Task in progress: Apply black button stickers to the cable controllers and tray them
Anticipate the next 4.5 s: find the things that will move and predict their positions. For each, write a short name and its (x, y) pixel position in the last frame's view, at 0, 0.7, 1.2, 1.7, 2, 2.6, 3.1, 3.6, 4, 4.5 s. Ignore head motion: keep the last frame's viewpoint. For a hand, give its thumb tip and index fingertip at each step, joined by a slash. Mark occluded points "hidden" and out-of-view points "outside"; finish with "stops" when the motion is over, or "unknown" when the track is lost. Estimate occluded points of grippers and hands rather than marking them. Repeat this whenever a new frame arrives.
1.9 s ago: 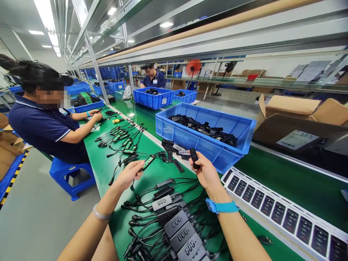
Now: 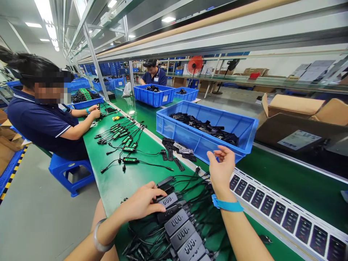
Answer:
cable controller with green circuit board: (129, 160) (137, 158) (157, 173) (160, 174) (161, 175) (163, 177) (162, 183) (164, 181) stops
black button cover: hidden (182, 159) (165, 173) (163, 174) (164, 175) (162, 173) (162, 180) (164, 179) stops
cable controller with green circuit board: (129, 150) (129, 150) (129, 150) (129, 150) (129, 150) (129, 150) (129, 150) (129, 150) (127, 151) (137, 157)
black button cover: hidden hidden hidden hidden hidden hidden hidden hidden (185, 164) (177, 161)
left hand: (163, 205)/(166, 195) (139, 162)/(137, 159) (166, 189)/(167, 173) (170, 192)/(170, 175) (170, 192)/(171, 176) (161, 185)/(165, 181) (157, 187)/(159, 179) (152, 169)/(154, 158) (128, 153)/(130, 150) unknown
right hand: (206, 152)/(210, 149) (181, 160)/(182, 149) (169, 164)/(170, 164) (168, 166)/(170, 166) (167, 167)/(170, 166) (167, 169)/(164, 174) (206, 150)/(205, 150) (186, 165)/(186, 155) (183, 164)/(181, 163) (184, 155)/(183, 152)

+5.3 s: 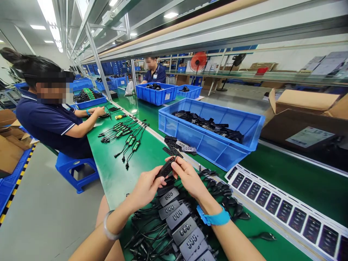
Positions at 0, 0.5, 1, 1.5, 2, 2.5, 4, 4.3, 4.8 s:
cable controller with green circuit board: (165, 170) (165, 179) (168, 178) (168, 178) (168, 178) hidden hidden hidden hidden
black button cover: (167, 167) (165, 176) (168, 175) (168, 175) (168, 175) hidden hidden hidden hidden
cable controller with green circuit board: (136, 146) (136, 146) (136, 146) (142, 155) (155, 162) (161, 169) (167, 175) stops
black button cover: hidden hidden hidden (181, 161) (182, 157) (165, 169) (167, 173) stops
cable controller with green circuit board: (132, 141) (132, 141) (132, 141) (132, 141) (132, 141) (132, 141) (132, 139) (136, 147) (150, 155)
black button cover: hidden hidden hidden hidden hidden hidden (184, 148) (189, 146) (171, 158)
left hand: (165, 178)/(169, 172) (161, 181)/(163, 171) (150, 161)/(147, 150) (142, 160)/(142, 153) (160, 172)/(160, 160) (172, 186)/(171, 175) (139, 148)/(136, 140) (137, 151)/(136, 151) (155, 166)/(155, 160)
right hand: (170, 161)/(166, 163) (208, 146)/(209, 145) (178, 163)/(177, 155) (187, 166)/(180, 161) (182, 155)/(180, 154) (166, 167)/(167, 162) (189, 152)/(184, 146) (189, 150)/(188, 142) (174, 153)/(176, 149)

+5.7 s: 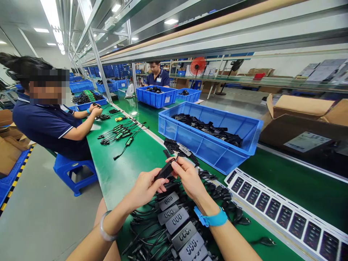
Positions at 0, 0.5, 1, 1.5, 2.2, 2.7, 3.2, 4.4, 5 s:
cable controller with green circuit board: (129, 141) (129, 141) (131, 144) (137, 148) (158, 166) (161, 171) (165, 182) (166, 174) (166, 174)
black button cover: hidden hidden (181, 150) (175, 155) (162, 167) (162, 168) (165, 180) (166, 172) (166, 172)
bunch of cabled green circuit boards: (121, 133) (121, 133) (121, 133) (121, 133) (121, 133) (121, 133) (121, 133) (121, 130) (135, 155)
black button cover: hidden hidden hidden hidden hidden hidden hidden (192, 152) (183, 157)
left hand: (167, 180)/(169, 182) (160, 187)/(159, 181) (132, 150)/(130, 148) (142, 153)/(141, 152) (167, 182)/(167, 170) (164, 177)/(164, 179) (164, 188)/(163, 182) (130, 131)/(125, 127) (141, 158)/(135, 150)
right hand: (171, 161)/(169, 163) (200, 150)/(209, 143) (183, 151)/(180, 148) (178, 150)/(181, 148) (165, 160)/(167, 159) (165, 159)/(162, 163) (202, 144)/(205, 145) (190, 145)/(190, 143) (181, 153)/(183, 146)

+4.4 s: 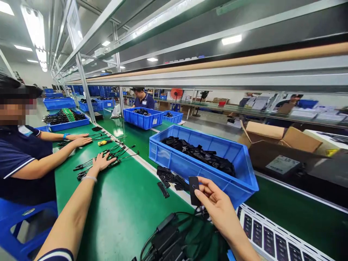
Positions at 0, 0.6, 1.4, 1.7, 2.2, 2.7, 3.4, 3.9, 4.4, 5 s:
bunch of cabled green circuit boards: (104, 159) (124, 203) (130, 230) stops
cable controller with green circuit board: hidden hidden (148, 214) (163, 232) (164, 229) (168, 248) (166, 225) (166, 225) (166, 225) hidden
black button cover: (195, 191) (188, 202) (181, 227) (170, 233) (164, 224) (167, 244) (165, 222) (165, 222) (165, 222) hidden
cable controller with green circuit board: hidden hidden hidden (139, 226) (139, 226) (139, 226) (136, 207) (134, 212) (132, 203) (157, 223)
black button cover: hidden hidden hidden hidden hidden hidden hidden (177, 193) (179, 190) (164, 235)
left hand: (116, 158)/(109, 153) (131, 200)/(123, 188) (163, 245)/(158, 217) outside/(182, 243) (169, 254)/(171, 227) outside/(168, 247) (137, 218)/(133, 209) (132, 220)/(131, 216) (136, 206)/(132, 212) (171, 255)/(168, 229)
right hand: (195, 187)/(193, 180) (190, 204)/(187, 188) (182, 235)/(181, 219) (175, 234)/(169, 221) (175, 227)/(165, 221) (205, 190)/(199, 188) (184, 186)/(182, 185) (183, 186)/(179, 185) (177, 195)/(176, 186) (165, 215)/(167, 209)

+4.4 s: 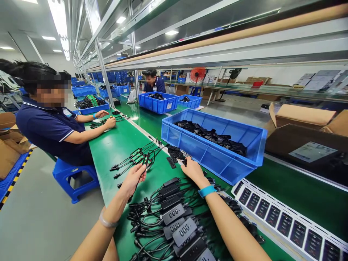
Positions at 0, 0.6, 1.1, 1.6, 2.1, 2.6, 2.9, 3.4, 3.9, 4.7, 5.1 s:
cable controller with green circuit board: (146, 162) (163, 171) (166, 177) (172, 176) (171, 184) (171, 184) (171, 184) hidden hidden hidden hidden
black button cover: (185, 162) (167, 176) (168, 177) (172, 174) (171, 182) (171, 182) (171, 182) hidden hidden hidden hidden
cable controller with green circuit board: hidden (148, 165) (148, 165) (148, 165) (148, 165) (149, 168) (154, 165) (168, 175) (167, 177) (168, 180) (170, 176)
black button cover: hidden hidden hidden hidden hidden (189, 160) (187, 165) (172, 179) (170, 178) (169, 179) (170, 173)
left hand: (148, 165)/(146, 170) (171, 190)/(171, 179) (175, 190)/(174, 181) (166, 182)/(170, 181) (160, 187)/(161, 181) (149, 174)/(147, 171) (159, 169)/(156, 169) (176, 195)/(175, 184) (177, 193)/(175, 185) (174, 189)/(176, 183) (168, 183)/(171, 185)
right hand: (183, 166)/(184, 160) (169, 167)/(172, 167) (170, 170)/(175, 167) (185, 159)/(179, 160) (196, 161)/(195, 158) (188, 161)/(185, 162) (182, 165)/(181, 162) (176, 175)/(176, 169) (175, 172)/(178, 167) (174, 170)/(176, 168) (182, 161)/(176, 163)

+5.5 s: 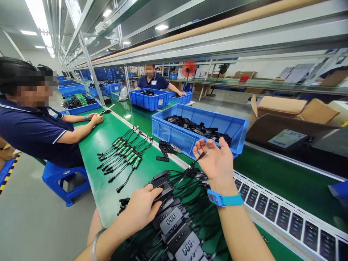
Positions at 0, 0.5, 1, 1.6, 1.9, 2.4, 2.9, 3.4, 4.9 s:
cable controller with green circuit board: (136, 162) (136, 162) (134, 159) (138, 161) (143, 162) (148, 169) (150, 169) (156, 181) hidden
black button cover: (163, 159) (163, 159) (163, 159) (163, 166) (160, 157) (152, 169) (152, 167) (157, 179) hidden
cable controller with green circuit board: hidden hidden hidden hidden hidden (128, 167) (128, 167) (128, 167) (149, 167)
left hand: (158, 201)/(163, 192) (158, 201)/(162, 192) (141, 168)/(138, 163) (143, 164)/(140, 162) (149, 170)/(147, 164) (159, 186)/(159, 170) (156, 176)/(158, 168) (157, 187)/(158, 179) (154, 181)/(154, 167)
right hand: (219, 136)/(211, 148) (223, 136)/(220, 151) (167, 161)/(162, 152) (165, 170)/(166, 169) (165, 157)/(161, 157) (156, 160)/(156, 159) (156, 158)/(152, 160) (197, 139)/(192, 142) (158, 163)/(158, 161)

